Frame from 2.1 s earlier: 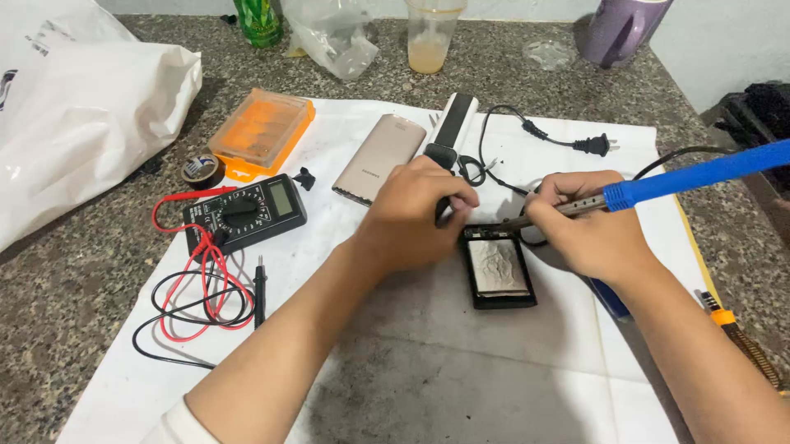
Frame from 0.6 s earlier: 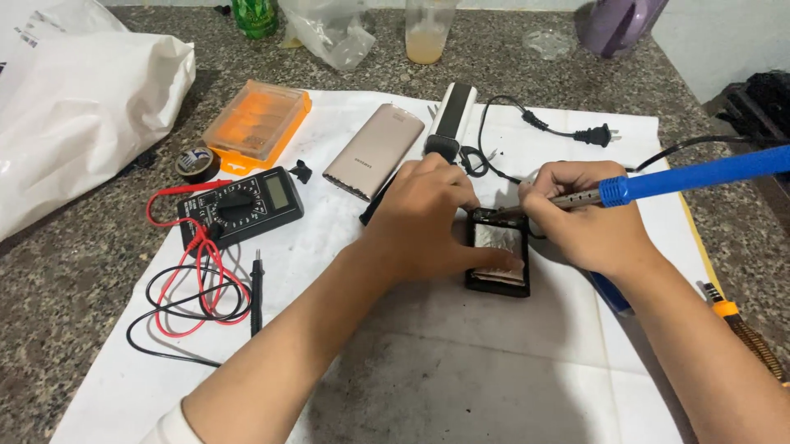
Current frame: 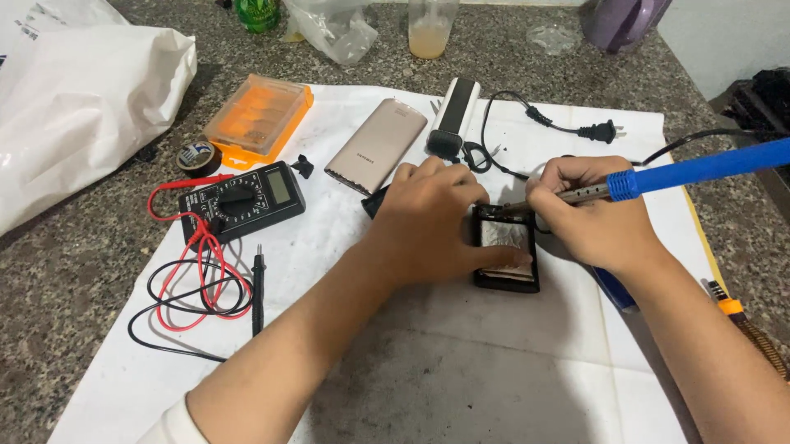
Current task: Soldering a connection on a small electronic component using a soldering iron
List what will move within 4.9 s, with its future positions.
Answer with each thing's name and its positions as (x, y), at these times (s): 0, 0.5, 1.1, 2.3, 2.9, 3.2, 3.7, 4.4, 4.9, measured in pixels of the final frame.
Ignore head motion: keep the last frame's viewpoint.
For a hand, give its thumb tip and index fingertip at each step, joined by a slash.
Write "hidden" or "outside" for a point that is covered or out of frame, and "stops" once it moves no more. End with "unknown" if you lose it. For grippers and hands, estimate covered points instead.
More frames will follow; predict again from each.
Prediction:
black plastic cover: (389, 203) (381, 209) (374, 187) stops
left hand: (523, 263)/(475, 220) (538, 235)/(464, 197) (535, 308)/(509, 215) (534, 300)/(501, 222) (525, 306)/(490, 220) (499, 305)/(491, 203) (504, 306)/(489, 212) (512, 304)/(483, 215) (510, 304)/(483, 212)

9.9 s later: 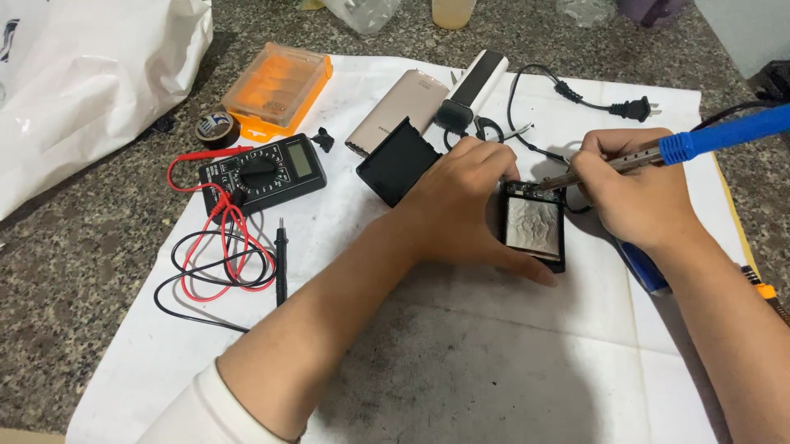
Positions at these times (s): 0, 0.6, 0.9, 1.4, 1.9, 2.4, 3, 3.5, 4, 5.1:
blue-handled soldering iron: (676, 148) (697, 135) (694, 132) (687, 137) (684, 137) (687, 136) (730, 128) (684, 130) (695, 131) (687, 134)
right hand: (582, 160)/(607, 187) (600, 126)/(605, 178) (597, 124)/(601, 176) (591, 128)/(615, 184) (588, 128)/(615, 183) (592, 125)/(622, 180) (626, 105)/(620, 164) (589, 124)/(620, 177) (597, 118)/(605, 180) (590, 122)/(620, 181)

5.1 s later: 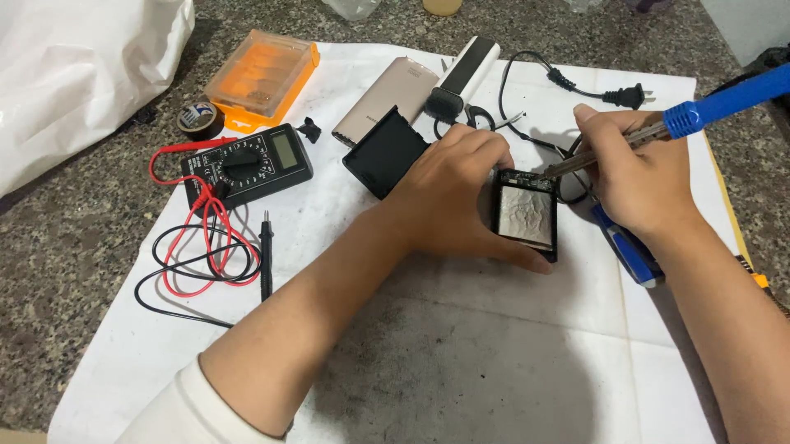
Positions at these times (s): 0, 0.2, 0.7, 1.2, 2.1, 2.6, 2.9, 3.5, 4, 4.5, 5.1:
blue-handled soldering iron: (681, 120) (683, 119) (701, 120) (698, 124) (681, 126) (681, 128) (679, 131) (678, 133) (664, 143) (660, 142) (656, 145)
left hand: (537, 270)/(499, 182) (537, 269)/(505, 182) (538, 267)/(506, 182) (540, 268)/(500, 184) (542, 264)/(503, 182) (541, 258)/(508, 179) (537, 256)/(535, 161) (539, 257)/(512, 173) stops
right hand: (582, 109)/(612, 170) (583, 108)/(623, 166) (599, 98)/(618, 163) (594, 102)/(612, 166) (573, 114)/(585, 170) (573, 114)/(601, 170) (570, 116)/(607, 171) (570, 116)/(605, 169) (552, 124)/(580, 174) (549, 125)/(580, 175) (542, 131)/(575, 176)

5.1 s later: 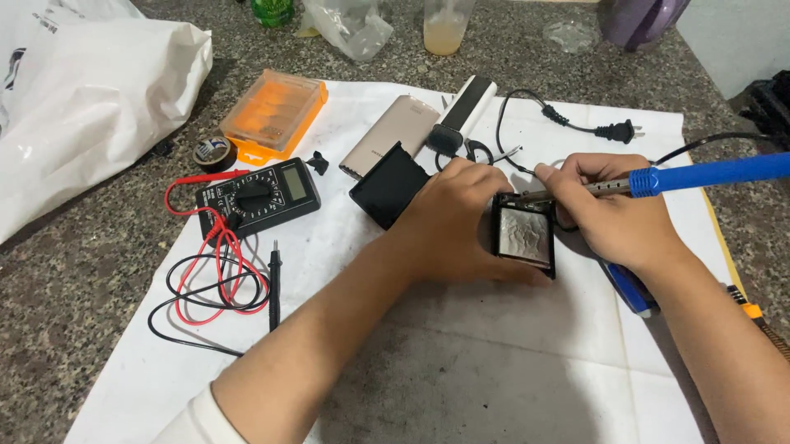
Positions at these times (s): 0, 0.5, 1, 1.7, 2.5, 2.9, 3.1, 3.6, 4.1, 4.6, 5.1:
blue-handled soldering iron: (646, 183) (689, 158) (677, 152) (675, 144) (626, 110) (641, 98) (634, 98) stops
left hand: (539, 284)/(512, 209) (536, 283)/(509, 208) (534, 283)/(511, 205) (537, 286)/(539, 193) (539, 283)/(537, 203) (539, 280)/(537, 206) (539, 281)/(534, 204) (538, 283)/(529, 200) (540, 285)/(524, 201) (538, 286)/(525, 204) (542, 283)/(529, 196)
right hand: (539, 167)/(571, 210) (593, 151)/(587, 186) (590, 153)/(616, 196) (575, 145)/(565, 185) (555, 166)/(562, 195) (568, 152)/(575, 184) (562, 154)/(575, 186) (560, 157)/(580, 186) (559, 157)/(587, 190) stops

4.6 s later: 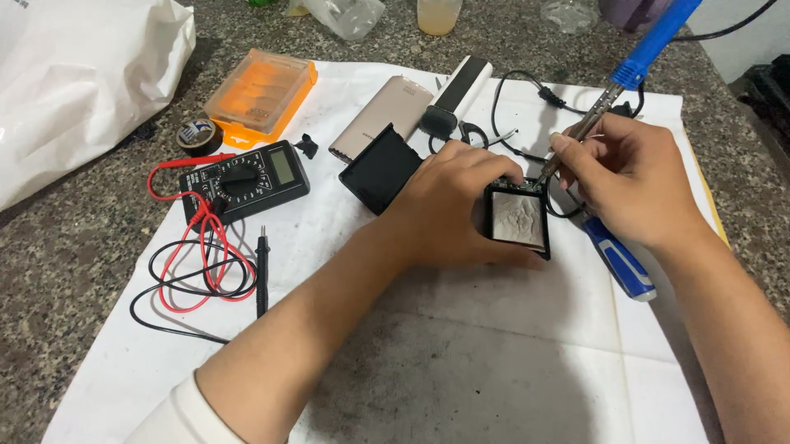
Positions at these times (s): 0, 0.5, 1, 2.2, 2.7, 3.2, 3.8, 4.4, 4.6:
blue-handled soldering iron: (628, 74) (628, 73) (642, 83) (633, 111) (633, 111) (632, 110) (665, 88) (646, 93) (647, 93)
left hand: (532, 271)/(519, 187) (536, 268)/(523, 179) (532, 268)/(506, 181) (534, 271)/(495, 184) (532, 267)/(499, 187) (531, 271)/(510, 183) stops
right hand: (555, 139)/(583, 173) (554, 139)/(582, 173) (556, 138)/(555, 158) (544, 149)/(540, 164) (543, 150)/(539, 168) (542, 150)/(539, 170) (571, 134)/(570, 145) (562, 145)/(563, 152) (563, 143)/(563, 152)

